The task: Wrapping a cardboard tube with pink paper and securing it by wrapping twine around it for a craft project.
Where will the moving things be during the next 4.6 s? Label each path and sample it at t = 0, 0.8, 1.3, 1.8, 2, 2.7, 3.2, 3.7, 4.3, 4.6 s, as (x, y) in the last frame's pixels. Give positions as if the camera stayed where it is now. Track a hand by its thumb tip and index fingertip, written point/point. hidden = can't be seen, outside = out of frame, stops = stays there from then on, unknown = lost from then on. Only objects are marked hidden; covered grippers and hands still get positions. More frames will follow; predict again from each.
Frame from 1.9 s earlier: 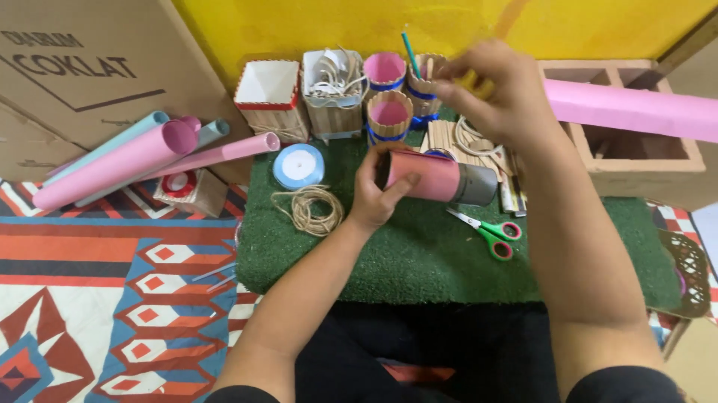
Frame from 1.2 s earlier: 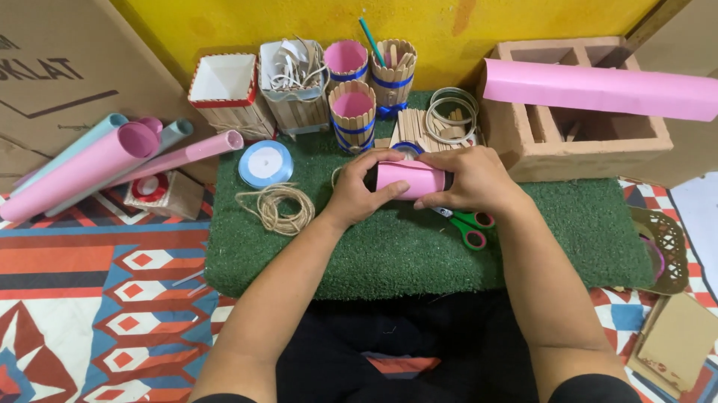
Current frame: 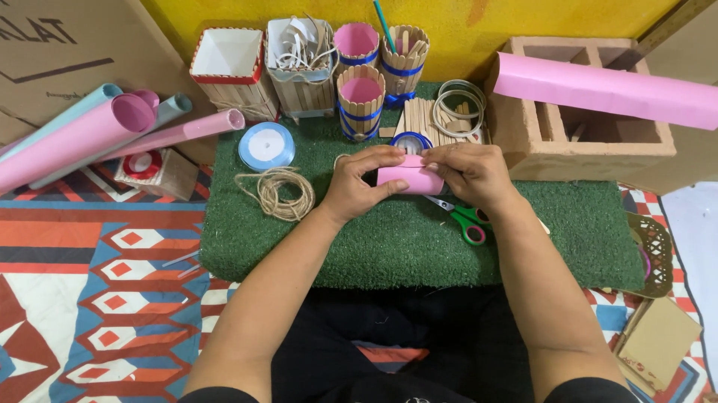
gray tube wrapped in pink paper: (413, 177) (406, 207) (401, 209) (400, 210) (400, 210) (411, 211) (417, 212) (418, 216) (418, 209) (417, 205)
left hand: (408, 184)/(403, 163) (397, 219)/(393, 190) (397, 214)/(393, 194) (396, 217)/(393, 193) (395, 217)/(394, 194) (396, 235)/(401, 209) (399, 234)/(407, 212) (401, 238)/(406, 215) (401, 250)/(379, 191) (402, 240)/(390, 179)
right hand: (428, 162)/(428, 163) (419, 193)/(418, 194) (413, 192)/(415, 196) (413, 196)/(413, 198) (414, 198)/(414, 200) (414, 222)/(413, 203) (420, 225)/(428, 209) (423, 230)/(425, 212) (431, 227)/(437, 186) (437, 219)/(436, 185)

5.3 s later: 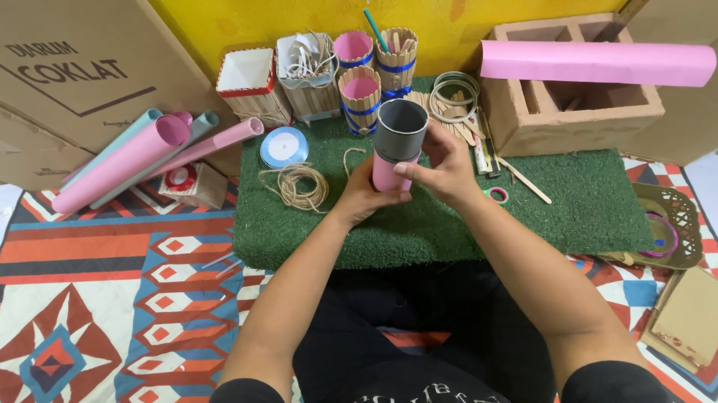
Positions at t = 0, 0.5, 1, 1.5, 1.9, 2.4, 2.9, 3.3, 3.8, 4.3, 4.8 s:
gray tube wrapped in pink paper: (397, 146) (387, 149) (390, 157) (392, 162) (394, 159) (396, 158) (395, 160) (398, 160) (393, 160) stops
left hand: (414, 203)/(403, 165) (410, 201)/(399, 168) (417, 197)/(392, 156) (406, 199)/(396, 163) (409, 192)/(395, 163) (408, 192)/(395, 167) (412, 192)/(396, 160) stops
right hand: (391, 175)/(402, 125) (382, 185)/(387, 140) (382, 196)/(396, 150) (384, 195)/(398, 158) (383, 194)/(401, 152) (386, 193)/(407, 157) (381, 198)/(402, 154) (387, 192)/(407, 157) (385, 192)/(403, 154) (386, 188)/(402, 147) (386, 198)/(405, 155)

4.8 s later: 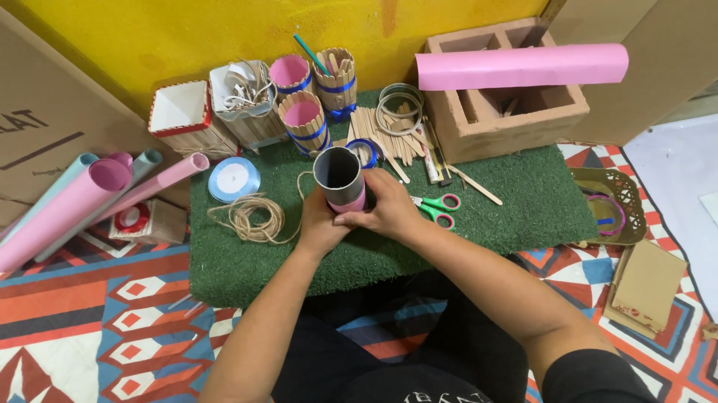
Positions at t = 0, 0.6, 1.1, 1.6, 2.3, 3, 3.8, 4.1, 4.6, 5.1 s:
gray tube wrapped in pink paper: (340, 180) (322, 182) (325, 178) (310, 176) (317, 166) (311, 174) (316, 179) (313, 182) stops
thin white tape roll: (398, 113) (398, 113) (398, 113) (395, 113) (393, 111) (350, 180) (357, 170) (356, 174) (357, 175) (358, 168)
left hand: (362, 214)/(348, 184) (361, 205)/(338, 178) (359, 204)/(328, 171) (350, 198)/(324, 170) (338, 191)/(322, 165) (326, 193)/(314, 164) (331, 195)/(317, 161) (341, 195)/(316, 164) (340, 194)/(314, 165) (338, 191)/(319, 175)
right hand: (338, 222)/(352, 177) (401, 160)/(404, 147) (406, 156)/(408, 153) (408, 148)/(405, 141) (388, 132)/(388, 129) (346, 189)/(346, 185) stops

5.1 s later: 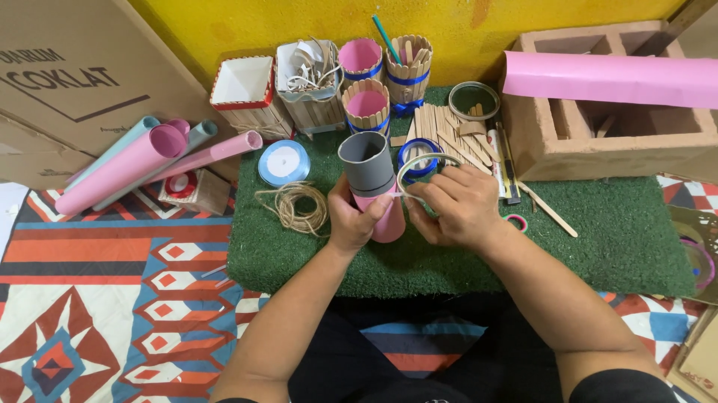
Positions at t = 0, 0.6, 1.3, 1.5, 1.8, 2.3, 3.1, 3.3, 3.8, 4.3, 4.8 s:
thin white tape roll: (427, 177) (426, 169) (424, 165) (422, 164) (424, 162) (428, 166) (423, 168) (426, 166) (426, 163) stops
left hand: (399, 197)/(380, 176) (393, 198)/(379, 177) (404, 216)/(380, 171) (404, 204)/(383, 174) (395, 199)/(378, 172) (394, 197)/(381, 169) (388, 198)/(376, 168) (388, 197)/(382, 171) (393, 197)/(379, 168) (400, 199)/(379, 170) (393, 194)/(382, 172)
right hand: (410, 194)/(412, 191) (407, 182)/(412, 183) (399, 183)/(404, 180) (400, 185)/(403, 181) (401, 185)/(405, 179) (406, 178)/(414, 179) (402, 182)/(405, 180) (403, 185)/(409, 181) (404, 183)/(406, 177) stops

